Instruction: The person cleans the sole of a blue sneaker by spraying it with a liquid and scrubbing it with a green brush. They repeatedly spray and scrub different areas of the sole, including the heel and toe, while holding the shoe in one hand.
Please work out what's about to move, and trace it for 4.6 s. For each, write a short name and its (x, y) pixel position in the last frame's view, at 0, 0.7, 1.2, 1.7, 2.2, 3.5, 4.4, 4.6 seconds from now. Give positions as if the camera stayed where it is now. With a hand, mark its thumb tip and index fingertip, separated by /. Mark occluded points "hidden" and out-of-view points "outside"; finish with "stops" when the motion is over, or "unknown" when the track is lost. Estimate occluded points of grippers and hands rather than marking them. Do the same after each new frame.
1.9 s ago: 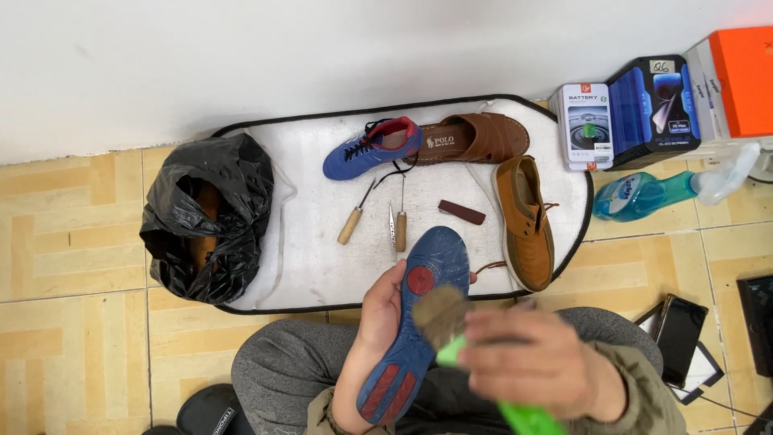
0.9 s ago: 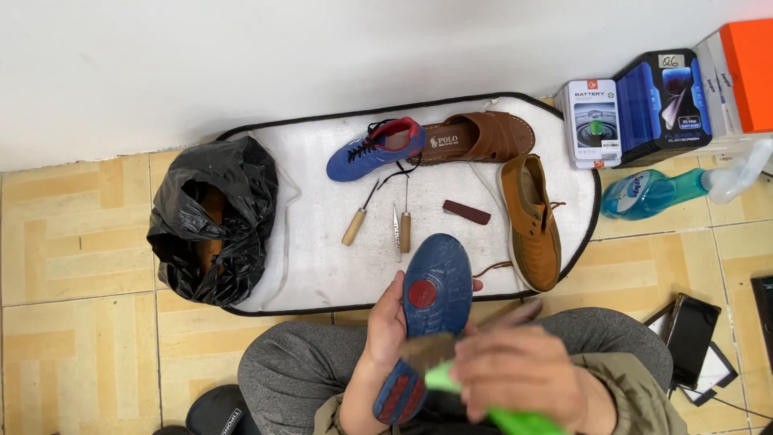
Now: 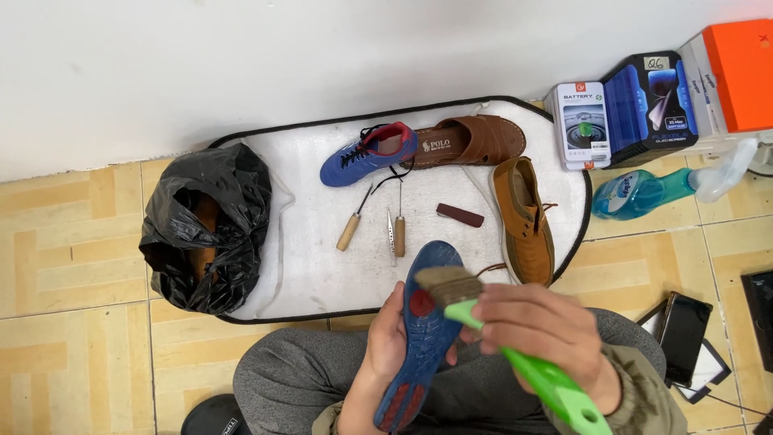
green-handled brush: (495, 335) (456, 365) (452, 370) (508, 322) (480, 326) (535, 295) (520, 309) (472, 359)
left hand: (398, 284)/(454, 281) (383, 282)/(441, 281) (388, 279)/(431, 269) (380, 285)/(429, 257) (382, 283)/(424, 253) (389, 279)/(443, 267) (373, 281)/(429, 265) (376, 285)/(419, 269)
right hand: (477, 347)/(479, 334) (454, 398)/(456, 381) (448, 401)/(455, 383) (489, 328)/(493, 318) (451, 330)/(464, 316) (511, 306)/(518, 288) (500, 326)/(502, 310) (476, 385)/(477, 379)

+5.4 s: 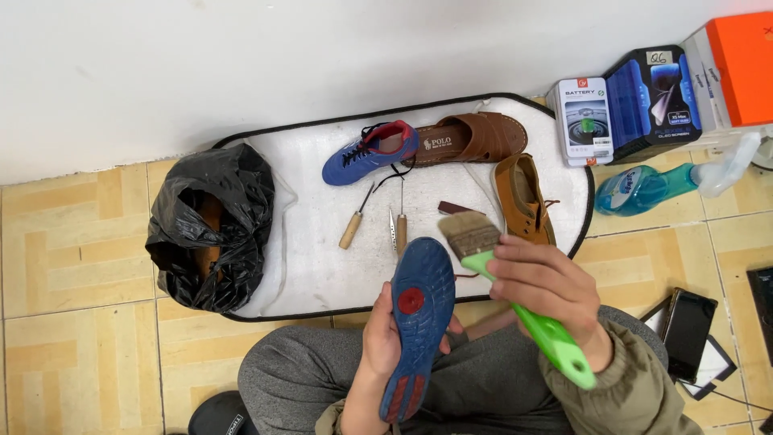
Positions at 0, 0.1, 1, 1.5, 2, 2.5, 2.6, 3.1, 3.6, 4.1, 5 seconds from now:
blue sneaker sole with red patches: (420, 326) (421, 329) (419, 324) (423, 325) (424, 326) (417, 335) (413, 328) (411, 333) (401, 333) (411, 325) (412, 329)
green-handled brush: (507, 288) (472, 331) (484, 326) (513, 298) (495, 317) (455, 354) (476, 315) (473, 318) (446, 380) (479, 337) (480, 342)
left hand: (388, 282)/(439, 273) (394, 284)/(440, 278) (382, 284)/(434, 275) (391, 279)/(442, 267) (392, 273)/(447, 266) (398, 277)/(452, 275) (388, 274)/(436, 264) (386, 274)/(443, 277) (399, 265)/(455, 284) (374, 267)/(431, 260) (364, 287)/(435, 264)
right hand: (493, 305)/(487, 285) (468, 358)/(461, 346) (474, 349)/(468, 330) (490, 297)/(494, 287) (479, 326)/(480, 310) (447, 373)/(450, 367) (459, 334)/(458, 329) (455, 335)/(456, 322) (460, 416)/(449, 405) (463, 347)/(464, 334) (471, 361)/(466, 349)

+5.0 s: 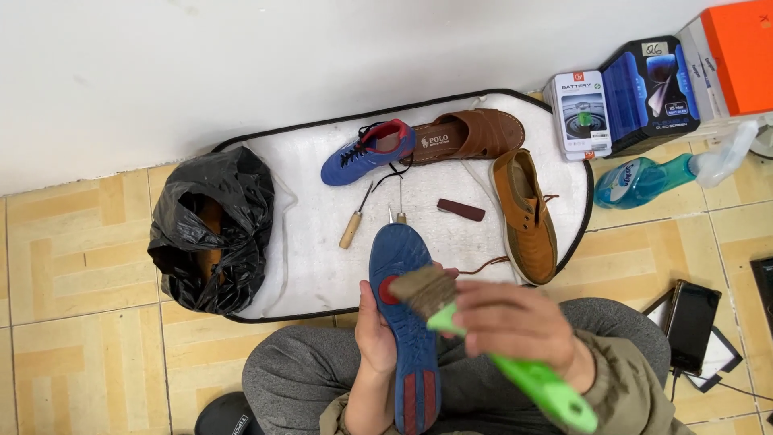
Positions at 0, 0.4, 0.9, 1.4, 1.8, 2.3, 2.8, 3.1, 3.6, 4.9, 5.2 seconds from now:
blue sneaker sole with red patches: (411, 326) (407, 304) (403, 298) (395, 290) (406, 296) (415, 299) (409, 304) (406, 296) (410, 298) (380, 296) (374, 289)
green-handled brush: (477, 338) (504, 289) (449, 317) (464, 292) (471, 306) (476, 283) (479, 307) (457, 331) (481, 316) (442, 397) (454, 347)
left hand: (362, 285)/(433, 261) (362, 292)/(396, 247) (349, 284)/(397, 238) (337, 285)/(387, 241) (350, 281)/(398, 243) (364, 288)/(401, 267) (359, 276)/(409, 252) (355, 272)/(411, 245) (362, 278)/(402, 260) (317, 267)/(371, 235) (306, 277)/(354, 229)
right hand: (469, 357)/(464, 346) (482, 289)/(487, 281) (430, 320)/(438, 306) (452, 308)/(457, 302) (449, 319)/(450, 301) (448, 286)/(459, 271) (463, 318)/(465, 304) (441, 337)/(445, 329) (456, 308)/(466, 302) (433, 415)/(434, 395) (436, 351)/(443, 340)

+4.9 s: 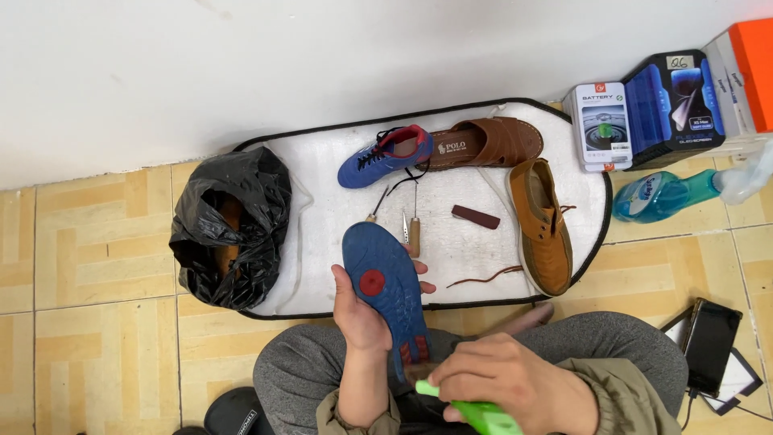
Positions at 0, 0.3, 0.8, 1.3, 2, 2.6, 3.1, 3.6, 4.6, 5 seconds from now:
blue sneaker sole with red patches: (393, 297) (387, 290) (383, 287) (385, 288) (381, 292) (376, 300) (379, 299) (382, 303) (399, 308) (405, 309)
green-handled brush: (452, 399) (466, 350) (487, 342) (471, 337) (472, 343) (469, 343) (464, 336) (435, 370) (475, 321) (498, 316)
left hand: (332, 267)/(385, 237) (321, 277)/(368, 230) (315, 279)/(356, 228) (320, 281)/(363, 229) (314, 281)/(350, 226) (304, 281)/(338, 229) (309, 276)/(372, 242) (322, 271)/(377, 239) (340, 276)/(380, 258) (349, 272)/(388, 258)
right hand: (443, 417)/(444, 396) (447, 353)/(455, 343) (466, 342)/(473, 331) (452, 339)/(457, 329) (455, 347)/(463, 339) (456, 358)/(455, 347) (451, 353)/(448, 344) (432, 409)/(435, 402) (457, 333)/(460, 328) (477, 324)/(479, 315)

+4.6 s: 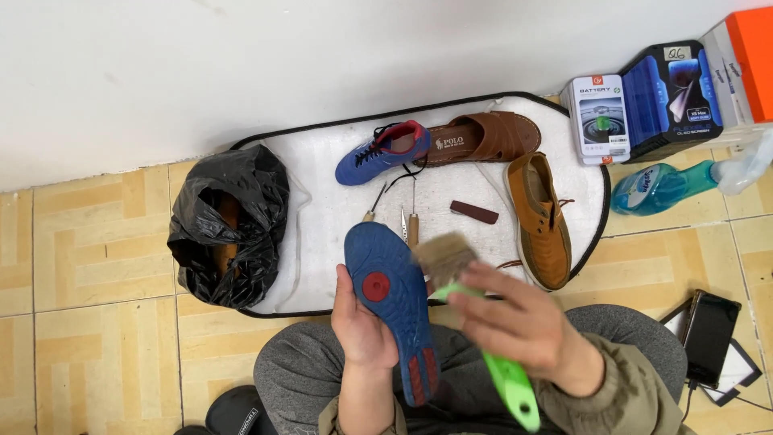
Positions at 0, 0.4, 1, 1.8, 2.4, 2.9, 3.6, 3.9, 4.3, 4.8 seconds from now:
blue sneaker sole with red patches: (397, 306) (403, 306) (367, 281) (431, 344) (396, 290) (423, 264) (415, 247) (397, 238) (405, 252) (420, 262)
green-handled brush: (473, 317) (496, 312) (481, 334) (520, 269) (433, 405) (446, 271) (440, 289) (463, 397) (483, 249) (457, 264)
left hand: (338, 275)/(378, 256) (347, 271)/(386, 256) (294, 256)/(328, 208) (415, 335)/(468, 286) (374, 269)/(404, 216) (388, 261)/(418, 245) (371, 258)/(410, 240) (355, 253)/(383, 215) (373, 278)/(400, 233) (380, 283)/(407, 232)
right hand: (456, 329)/(458, 324) (476, 320)/(477, 311) (472, 341)/(474, 336) (483, 266)/(459, 253) outside/(449, 426) (428, 280)/(424, 272) (426, 312)/(430, 293) (450, 411)/(445, 395) (465, 239)/(479, 228) (703, 156)/outside

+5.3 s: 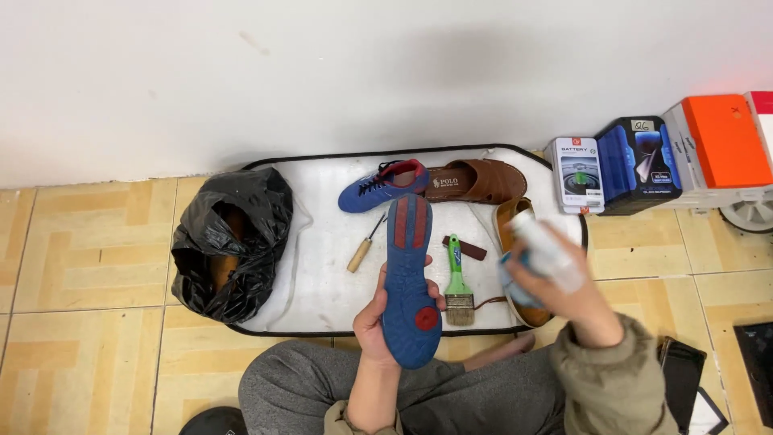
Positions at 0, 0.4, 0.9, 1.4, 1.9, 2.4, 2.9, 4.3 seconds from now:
blue sneaker sole with red patches: (408, 284) (409, 290) (417, 291) (418, 293) (408, 287) (413, 288) (406, 285) (418, 326)
green-handled brush: (457, 280) (457, 280) (457, 280) (457, 280) (457, 280) (457, 280) (457, 280) (496, 253)
spray bottle of blue cleaner: (534, 266) (468, 287) (473, 281) (475, 278) (679, 222) (674, 225) stops
left hand: (384, 294)/(406, 249) (386, 297)/(406, 249) (393, 299)/(413, 251) (393, 293)/(417, 252) (386, 294)/(410, 254) (389, 293)/(413, 252) (380, 289)/(405, 248) (388, 291)/(437, 297)
right hand: (507, 267)/(509, 248) (456, 299)/(437, 259) (454, 298)/(436, 265) (457, 292)/(446, 257) (663, 203)/(694, 187) (641, 225)/(667, 221) (679, 288)/(689, 295) (479, 261)/(481, 237)

